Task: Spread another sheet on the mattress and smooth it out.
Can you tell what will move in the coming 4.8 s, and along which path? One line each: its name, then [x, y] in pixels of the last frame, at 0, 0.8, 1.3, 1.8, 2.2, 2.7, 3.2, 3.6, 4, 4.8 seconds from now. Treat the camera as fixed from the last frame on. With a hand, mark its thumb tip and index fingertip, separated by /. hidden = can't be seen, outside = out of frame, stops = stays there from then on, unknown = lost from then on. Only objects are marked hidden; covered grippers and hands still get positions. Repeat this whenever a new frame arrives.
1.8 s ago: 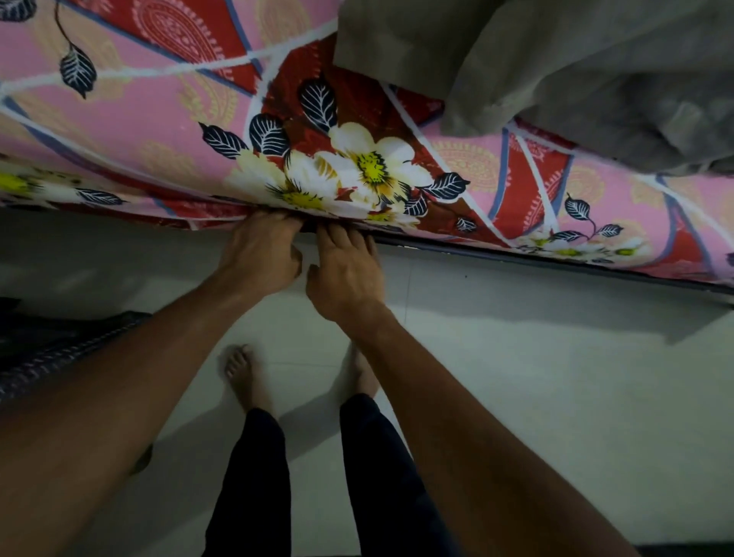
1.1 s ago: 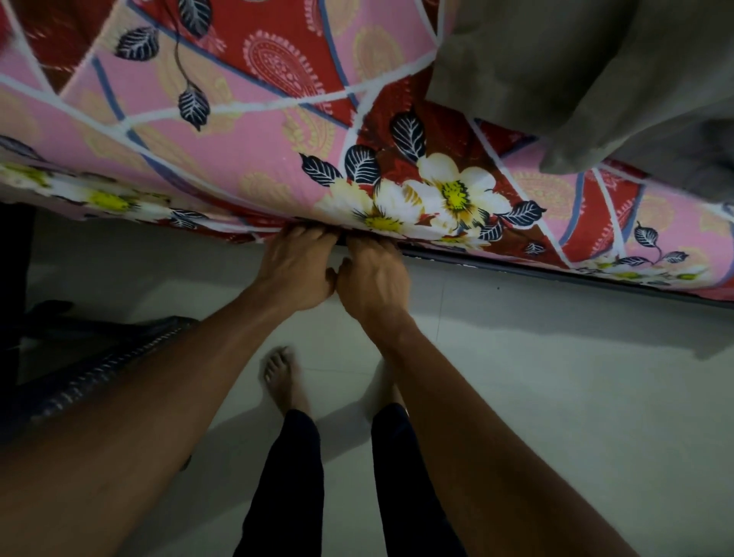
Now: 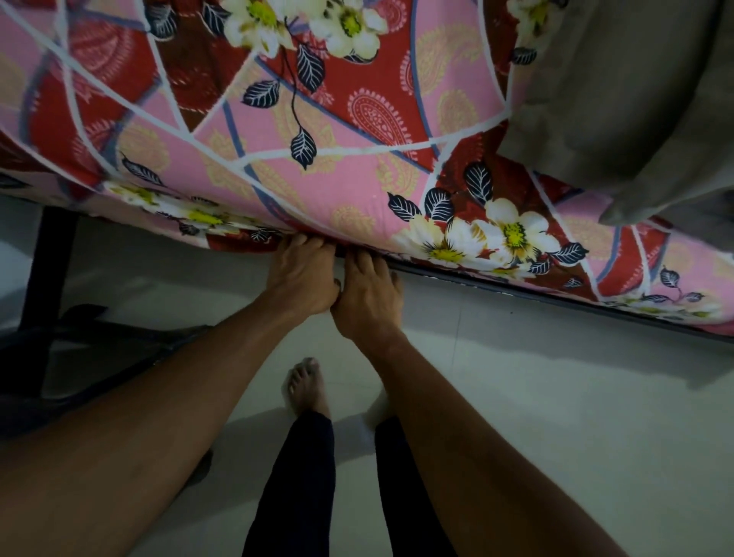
pink and red floral bedsheet: [344, 138] [337, 132] [325, 125] [310, 117] [317, 116] [315, 115] [315, 120] [302, 121] [286, 112] [268, 102]
left hand: [329, 283]/[330, 252] [277, 295]/[287, 241] [255, 292]/[261, 238] [231, 291]/[235, 239] [222, 264]/[233, 232] [213, 256]/[223, 234] [176, 254]/[192, 215] [175, 244]/[191, 221] [149, 248]/[158, 224] [79, 238]/[108, 211]
right hand: [335, 286]/[351, 249] [316, 274]/[320, 247] [280, 275]/[293, 237] [255, 278]/[268, 232] [234, 263]/[248, 232] [217, 260]/[229, 228] [199, 244]/[222, 225] [158, 239]/[183, 225] [141, 239]/[151, 218] [114, 230]/[120, 207]

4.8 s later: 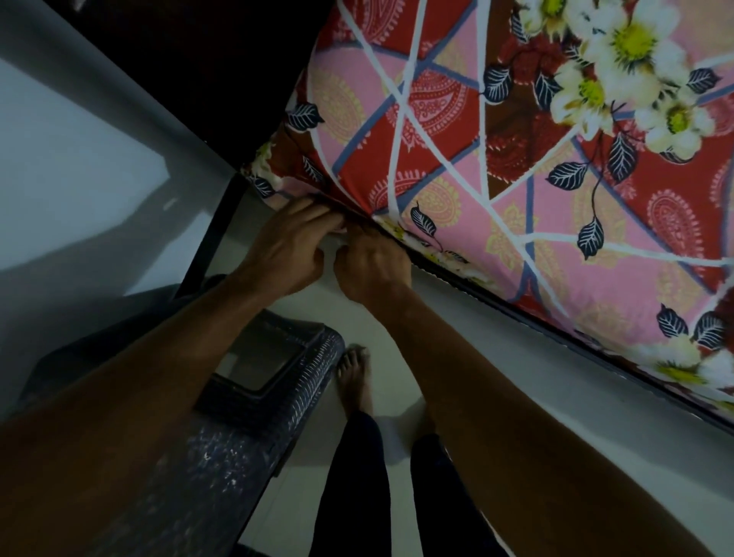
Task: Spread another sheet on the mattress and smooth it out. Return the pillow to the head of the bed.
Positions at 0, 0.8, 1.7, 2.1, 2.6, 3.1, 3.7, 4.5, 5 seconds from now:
pink and red floral bedsheet: [550, 172] [544, 171] [534, 171] [545, 163] [550, 46] [566, 54] [673, 35] [687, 51] [687, 51]
left hand: [314, 251]/[338, 229] [285, 240]/[303, 215] [272, 235]/[290, 205] [274, 218]/[284, 190] [262, 136]/[282, 135] [261, 119]/[287, 137] [441, 62]/[421, 16] outside outside
right hand: [344, 251]/[346, 225] [302, 217]/[314, 202] [302, 232]/[307, 186] [287, 229]/[295, 196] unknown

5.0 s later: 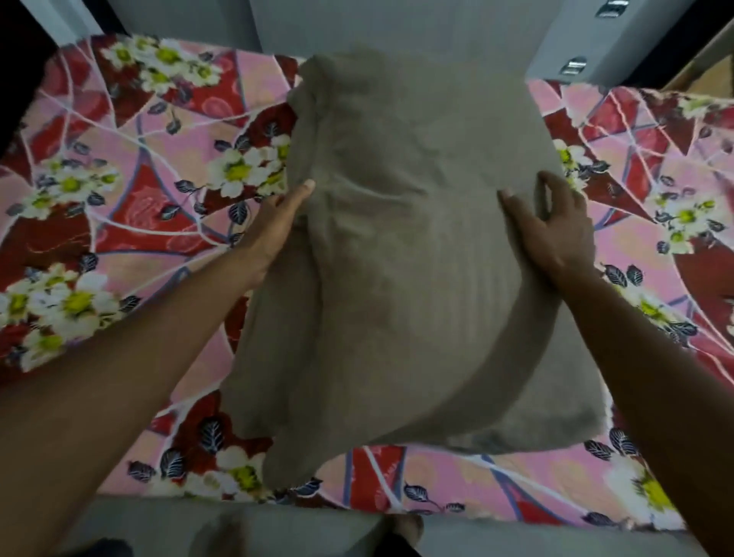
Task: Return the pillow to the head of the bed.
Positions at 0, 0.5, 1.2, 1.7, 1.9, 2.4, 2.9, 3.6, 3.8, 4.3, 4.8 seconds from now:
grey-brown pillow stack: [424, 264] [433, 266] [466, 246] outside outside outside outside [733, 304] outside outside [629, 292]
left hand: [316, 174]/[317, 193] [355, 187]/[330, 196] [377, 177]/[367, 165] [709, 202]/[673, 191] [696, 261]/[638, 240] outside outside/[682, 250] outside/[675, 254] [692, 288]/[671, 281] [570, 355]/[582, 352] outside
right hand: [503, 192]/[538, 177] [542, 212]/[514, 224] [590, 196]/[565, 194] outside outside outside outside outside outside outside/[733, 300] outside

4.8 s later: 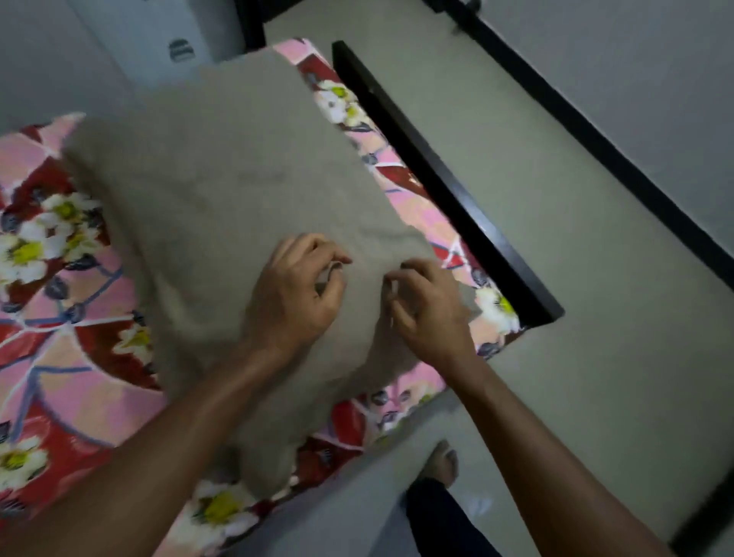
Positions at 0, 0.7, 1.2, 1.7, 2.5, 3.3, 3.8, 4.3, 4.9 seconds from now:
pink and red floral bedsheet: [69, 345] [411, 191] [383, 157] [334, 108] [196, 70] [29, 125] outside outside outside
left hand: [332, 272]/[342, 263] [436, 212]/[388, 187] [413, 182]/[375, 177] [377, 107]/[349, 117] [219, 57]/[202, 80] [103, 105]/[83, 126] outside outside outside
right hand: [396, 294]/[392, 278] [487, 271]/[474, 265] [440, 189]/[431, 193] [359, 94]/[349, 101] [287, 41]/[281, 67] [104, 77]/[108, 100] outside outside outside

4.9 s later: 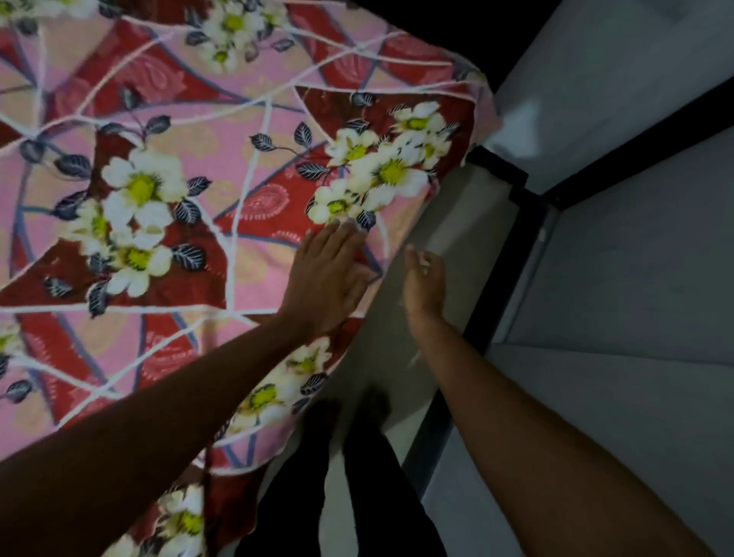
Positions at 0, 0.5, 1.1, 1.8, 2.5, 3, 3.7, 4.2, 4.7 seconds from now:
pink and red floral bedsheet: [172, 253] [221, 217] [230, 217] [138, 297] [70, 346] [82, 373] [80, 403] [146, 320] [212, 236]
left hand: [367, 275]/[358, 235] [420, 241]/[392, 196] [432, 240]/[432, 206] [309, 265]/[283, 224] [283, 329]/[265, 285] [287, 387]/[275, 340] [279, 483]/[296, 436] [326, 347]/[324, 297] [385, 239]/[384, 199]
right hand: [408, 252]/[413, 258] [442, 199]/[413, 204] [466, 190]/[460, 200] [376, 286]/[366, 290] [397, 286]/[395, 293] [307, 385]/[304, 378] [341, 404]/[333, 410] [380, 291]/[373, 295] [419, 259]/[401, 262]

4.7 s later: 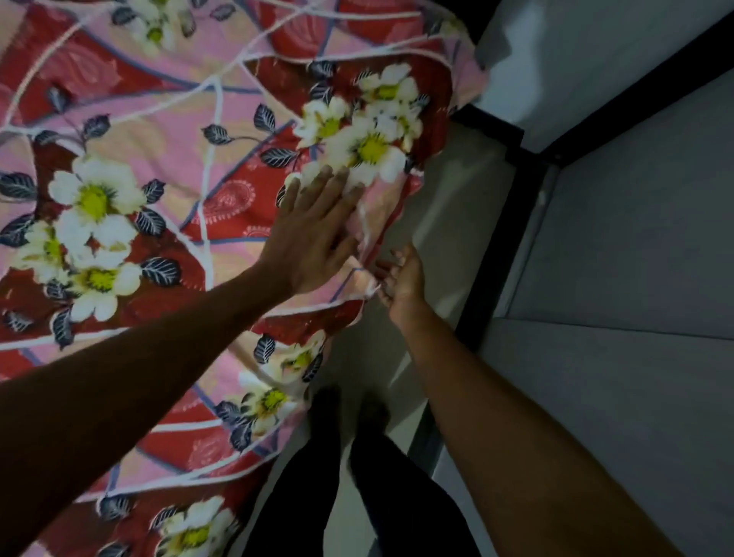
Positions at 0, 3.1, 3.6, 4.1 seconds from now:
pink and red floral bedsheet: [161, 253] [321, 96] [308, 78] [295, 59]
left hand: [357, 233]/[354, 186] [477, 32]/[464, 42] unknown
right hand: [403, 246]/[385, 249] [450, 77]/[428, 85] unknown

